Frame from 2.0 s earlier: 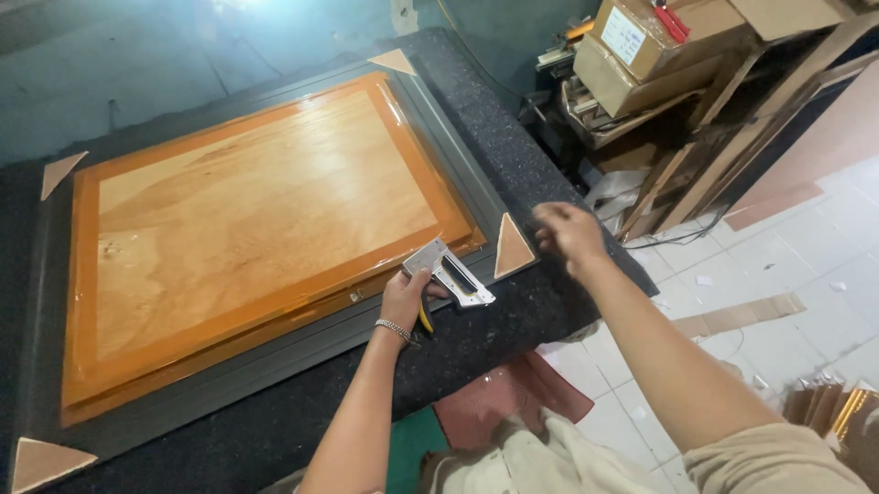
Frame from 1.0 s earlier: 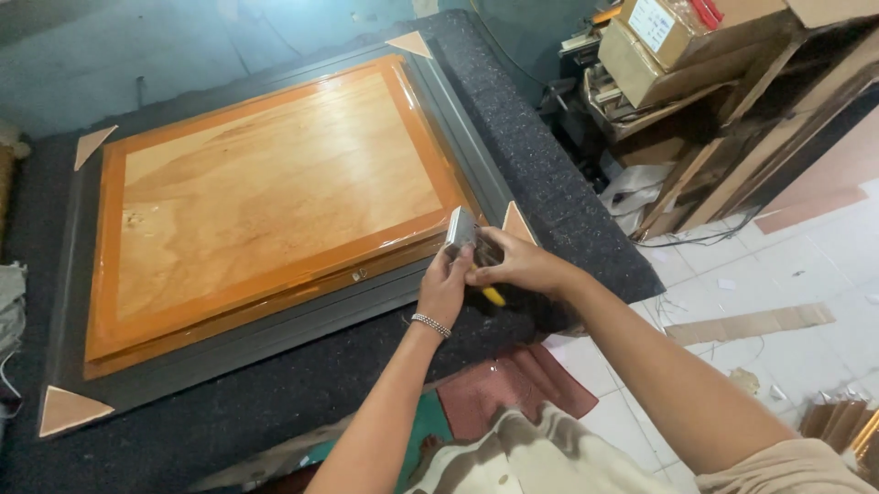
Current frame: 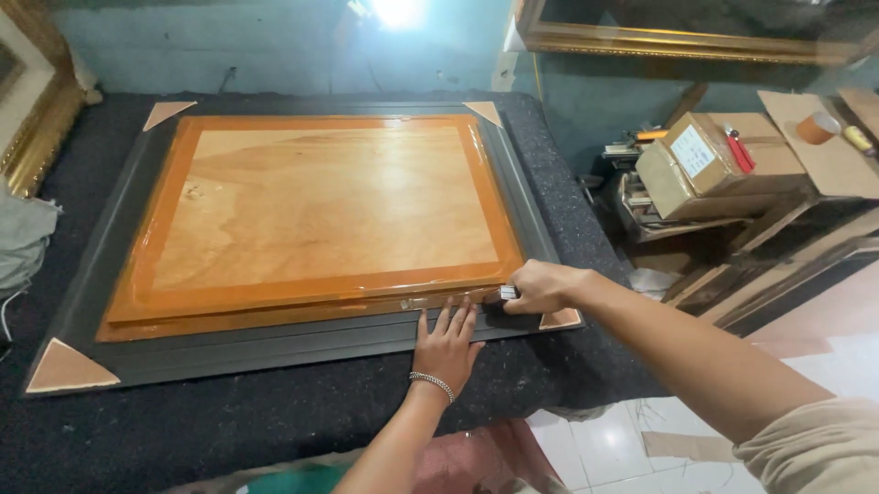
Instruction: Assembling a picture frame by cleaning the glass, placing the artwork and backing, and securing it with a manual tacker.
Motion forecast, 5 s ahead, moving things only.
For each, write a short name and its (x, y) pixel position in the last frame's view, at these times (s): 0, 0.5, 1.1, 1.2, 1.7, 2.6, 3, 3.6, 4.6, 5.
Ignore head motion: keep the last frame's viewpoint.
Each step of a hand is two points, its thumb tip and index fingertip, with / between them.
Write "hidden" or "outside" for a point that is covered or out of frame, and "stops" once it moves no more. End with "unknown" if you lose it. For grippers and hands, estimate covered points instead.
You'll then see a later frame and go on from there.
silver staple gun: (514, 294) (493, 292) (491, 291) (517, 298) (490, 314) (388, 306) (397, 302) (377, 305) (287, 313) (289, 312)
left hand: (482, 343)/(475, 306) (481, 340)/(469, 310) (480, 343)/(470, 312) (480, 344)/(470, 311) (437, 356)/(430, 312) (376, 357)/(349, 314) (379, 357)/(352, 312) (347, 362)/(328, 317) (275, 368)/(259, 324) (274, 369)/(255, 323)
right hand: (502, 308)/(518, 304) (483, 310)/(504, 305) (485, 312)/(512, 305) (502, 315)/(534, 313) (487, 330)/(498, 331) (381, 325)/(410, 315) (393, 320)/(422, 312) (364, 325)/(383, 320) (271, 331)/(306, 322) (280, 331)/(316, 323)

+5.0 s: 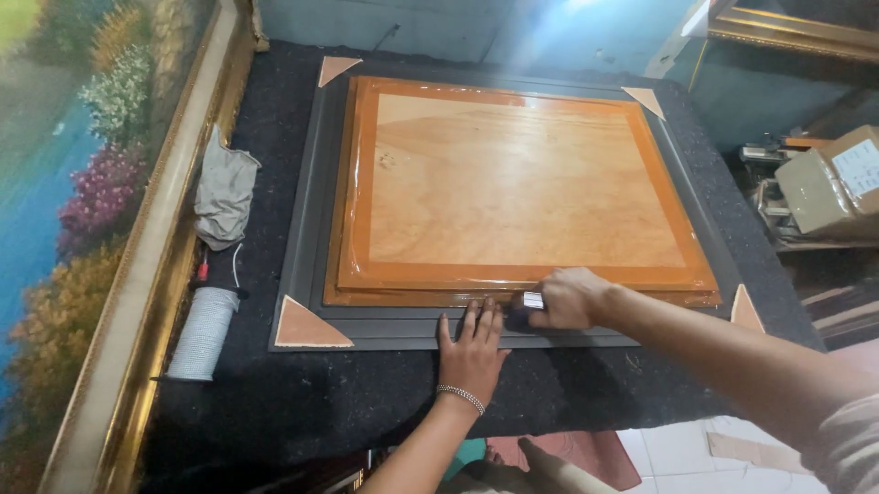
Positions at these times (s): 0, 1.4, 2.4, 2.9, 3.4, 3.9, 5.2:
silver staple gun: (534, 301) (405, 299) (395, 304) (332, 303) (330, 308) (417, 323) hidden
left hand: (508, 352)/(500, 307) (374, 356)/(346, 311) (338, 363)/(291, 312) (326, 365)/(282, 315) (329, 361)/(285, 316) (333, 372)/(309, 316) unknown
right hand: (530, 318)/(559, 314) (384, 317)/(420, 309) (380, 326)/(405, 321) (310, 330)/(358, 317) (306, 324)/(351, 310) (402, 303)/(416, 320) unknown

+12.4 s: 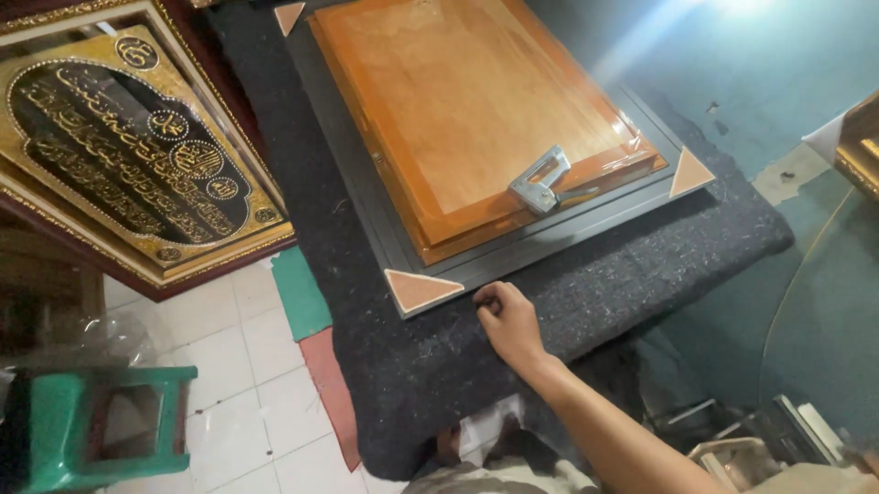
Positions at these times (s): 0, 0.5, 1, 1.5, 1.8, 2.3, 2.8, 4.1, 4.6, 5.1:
beige cloth tote bag: hidden hidden hidden (398, 416) (375, 426) (317, 457) outside outside outside outside
orange roll with black center: hidden hidden hidden hidden hidden (343, 493) hidden hidden outside hidden
right hand: (487, 310)/(477, 299) (387, 463)/(375, 439) (346, 485)/(332, 476) (437, 450)/(437, 450) (386, 436)/(393, 445) (358, 483)/outside outside outside outside outside

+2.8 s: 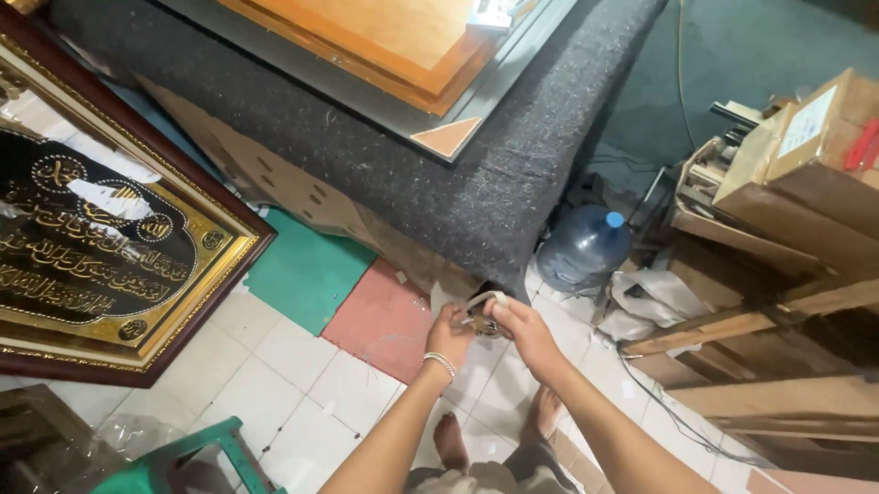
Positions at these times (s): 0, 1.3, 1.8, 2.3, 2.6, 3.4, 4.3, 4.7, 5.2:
beige cloth tote bag: (474, 322) (480, 408) (462, 443) (457, 456) (449, 443) (474, 435) (469, 432) (471, 437) (464, 434)
orange roll with black center: hidden hidden (479, 459) hidden hidden hidden hidden hidden outside
yellowish tape roll: hidden hidden hidden (461, 478) (465, 478) (475, 477) outside outside outside
left hand: (473, 326)/(464, 304) (469, 459)/(492, 459) outside outside outside outside outside outside outside
right hand: (494, 307)/(484, 313) (520, 484)/(509, 482) (479, 423)/(484, 405) outside (454, 478)/(442, 451) outside/(470, 483) outside outside outside/(453, 484)

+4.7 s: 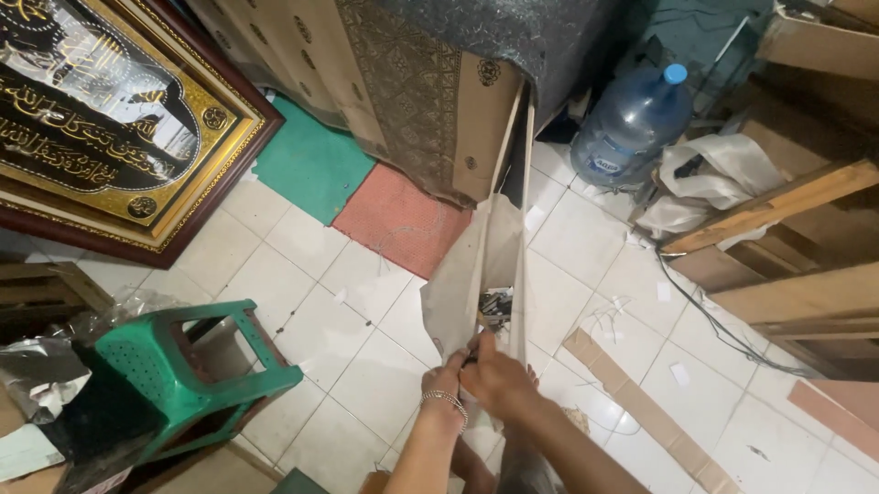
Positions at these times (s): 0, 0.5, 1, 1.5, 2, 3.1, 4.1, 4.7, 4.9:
beige cloth tote bag: (477, 288) (468, 287) (471, 286) (450, 288) (443, 286) (455, 286) (486, 248) (503, 198) (507, 168)
orange roll with black center: hidden (448, 377) (465, 370) (435, 385) (419, 375) (437, 373) (498, 279) hidden hidden
small metal hardware piece: hidden hidden hidden hidden hidden (463, 280) (579, 234) (626, 162) (639, 110)
left hand: (462, 351)/(460, 365) (433, 360)/(436, 363) (445, 363)/(450, 366) (415, 376)/(422, 376) (402, 375)/(406, 370) (418, 375)/(422, 369) (487, 311)/(489, 302) (525, 192)/(529, 191) (530, 157)/(529, 148)
right hand: (469, 363)/(474, 351) (453, 340)/(452, 333) (496, 329)/(474, 308) (463, 298)/(461, 300) (449, 296)/(447, 288) (466, 285)/(457, 265) (584, 241)/(565, 224) (633, 174)/(618, 159) (641, 125)/(633, 111)

